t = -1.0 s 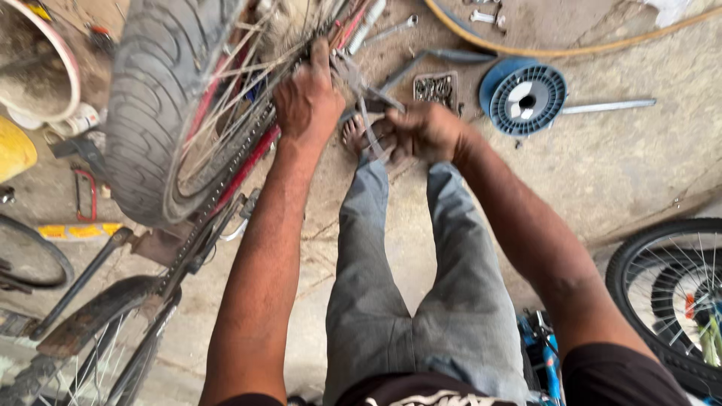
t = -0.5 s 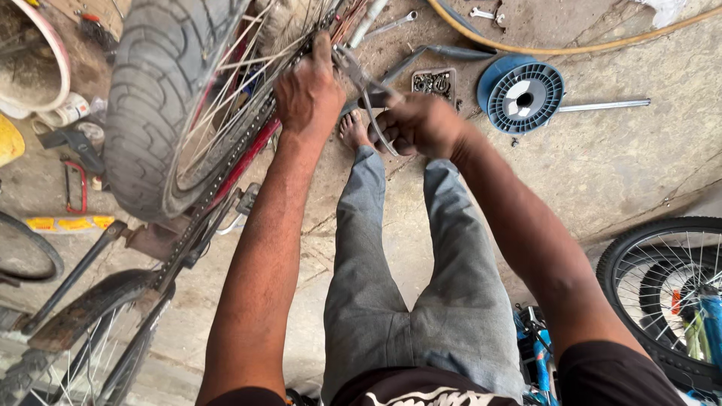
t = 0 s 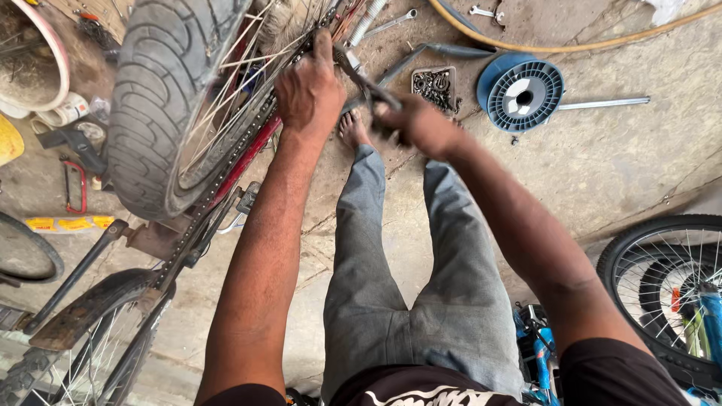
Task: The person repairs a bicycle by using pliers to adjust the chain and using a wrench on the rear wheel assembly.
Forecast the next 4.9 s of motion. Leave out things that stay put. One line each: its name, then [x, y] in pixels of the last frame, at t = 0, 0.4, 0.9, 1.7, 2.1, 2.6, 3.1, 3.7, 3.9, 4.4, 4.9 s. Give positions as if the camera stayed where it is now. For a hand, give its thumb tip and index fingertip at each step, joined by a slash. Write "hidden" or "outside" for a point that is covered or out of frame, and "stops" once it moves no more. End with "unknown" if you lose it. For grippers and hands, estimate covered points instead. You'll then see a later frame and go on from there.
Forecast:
metal pliers: [363, 83] [361, 77] [357, 87] [359, 83] [360, 85] [355, 83] [352, 88] [353, 93] [362, 103] [357, 77] [358, 80]
red bicycle with wide tire: [203, 165] [201, 162] [198, 163] [196, 174] [198, 170] [198, 172] [199, 177] [198, 180] [194, 180] [199, 180] [204, 182]
left hand: [330, 69]/[316, 21] [331, 66]/[314, 19] [326, 66]/[312, 17] [328, 66]/[312, 22] [329, 65]/[314, 20] [324, 63]/[305, 19] [320, 68]/[304, 28] [318, 62]/[303, 30] [314, 55]/[299, 25] [328, 64]/[311, 26] [331, 70]/[312, 30]
right hand: [380, 108]/[377, 92] [368, 115]/[371, 70] [380, 139]/[358, 86] [366, 122]/[367, 83] [378, 106]/[360, 99] [372, 108]/[360, 84] [370, 111]/[352, 96] [365, 124]/[349, 118] [373, 132]/[363, 117] [365, 111]/[368, 71] [369, 114]/[371, 83]

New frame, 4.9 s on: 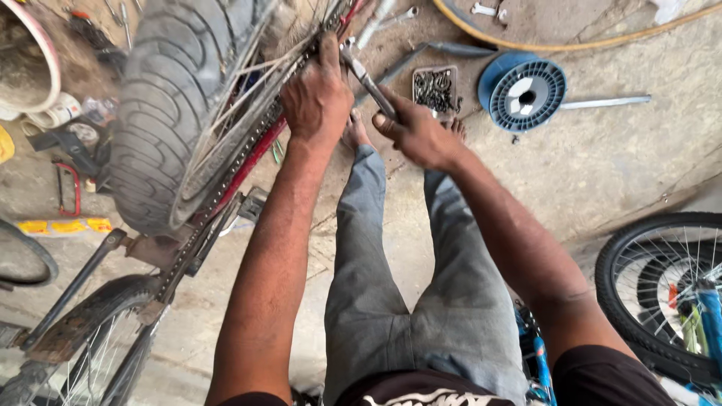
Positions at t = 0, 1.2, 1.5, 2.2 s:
right hand: [376, 118]/[380, 86] [376, 125]/[374, 96] [379, 104]/[384, 80] [399, 96]/[368, 120]

